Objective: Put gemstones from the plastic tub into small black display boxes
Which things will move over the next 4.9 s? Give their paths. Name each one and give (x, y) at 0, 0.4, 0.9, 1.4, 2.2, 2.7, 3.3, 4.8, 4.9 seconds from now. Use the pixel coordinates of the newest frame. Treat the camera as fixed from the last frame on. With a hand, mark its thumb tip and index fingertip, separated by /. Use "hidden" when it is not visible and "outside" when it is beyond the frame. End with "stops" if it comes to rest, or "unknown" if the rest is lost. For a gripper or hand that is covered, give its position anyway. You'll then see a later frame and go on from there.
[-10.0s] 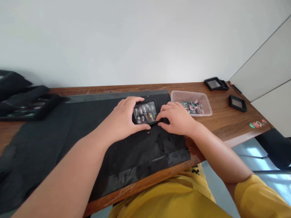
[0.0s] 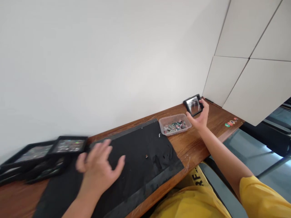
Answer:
empty black display box: (194, 105) (128, 128) (133, 130) (128, 137) (123, 139) (123, 138) (123, 140) (130, 135) (130, 135)
left hand: (127, 153)/(121, 143) (147, 143)/(111, 128) (131, 137)/(134, 130) (124, 142)/(125, 148) (125, 142)/(125, 149) (126, 142)/(122, 149) (125, 145)/(120, 154) (127, 140)/(123, 136) (127, 141)/(121, 133)
right hand: (187, 112)/(199, 99) (132, 128)/(127, 122) (131, 137)/(135, 124) (124, 143)/(130, 134) (123, 142)/(130, 141) (123, 143)/(132, 145) (126, 150)/(135, 149) (135, 128)/(135, 130) (135, 128)/(135, 130)

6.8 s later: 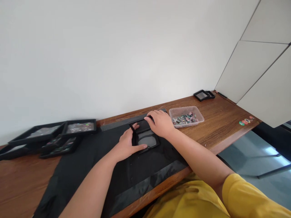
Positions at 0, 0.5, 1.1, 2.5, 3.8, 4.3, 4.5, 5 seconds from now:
small teal gemstone: hidden hidden hidden (151, 122) (141, 134) (142, 137) (142, 137) hidden
left hand: (146, 143)/(139, 123) (144, 139)/(135, 121) (143, 136)/(136, 121) (144, 133)/(119, 115) (144, 132)/(142, 132) (146, 137)/(142, 139) (146, 137)/(141, 141) (144, 136)/(139, 144)
right hand: (145, 117)/(147, 117) (168, 108)/(164, 108) (185, 125)/(182, 122) (146, 124)/(151, 122) (149, 124)/(150, 125) (148, 131)/(147, 132) stops

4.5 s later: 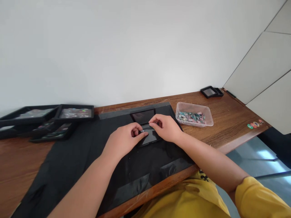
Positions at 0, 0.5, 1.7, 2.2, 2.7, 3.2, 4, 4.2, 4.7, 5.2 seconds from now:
small teal gemstone: (142, 130) hidden (144, 128) (146, 126) (148, 125) (141, 130) hidden hidden hidden hidden
left hand: (147, 131)/(141, 134) (145, 130)/(139, 137) (149, 125)/(147, 123) (147, 125)/(148, 121) (145, 124)/(146, 125) (131, 122)/(132, 123) (146, 125)/(146, 123) (145, 125)/(142, 116) (145, 126)/(143, 116) (151, 148)/(153, 145)
right hand: (150, 124)/(149, 125) (150, 124)/(149, 126) (143, 124)/(145, 124) (144, 126)/(146, 124) (147, 124)/(149, 121) (150, 123)/(149, 123) (145, 126)/(147, 121) (146, 126)/(147, 120) (147, 126)/(145, 124) (152, 119)/(151, 114)

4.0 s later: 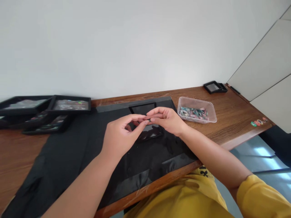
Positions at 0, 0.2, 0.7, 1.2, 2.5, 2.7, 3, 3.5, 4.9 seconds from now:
left hand: (146, 120)/(146, 118) (145, 119)/(142, 110) (145, 120)/(143, 110) (151, 144)/(153, 140) (152, 140)/(151, 144) (152, 138)/(152, 144) (151, 141)/(152, 146) (152, 137)/(154, 137) (136, 118)/(140, 118)
right hand: (145, 121)/(148, 116) (146, 120)/(148, 115) (147, 121)/(145, 119) (152, 113)/(152, 109) (152, 111)/(150, 108) (151, 111)/(150, 108) (152, 112)/(150, 109) (152, 110)/(150, 109) (150, 127)/(144, 121)

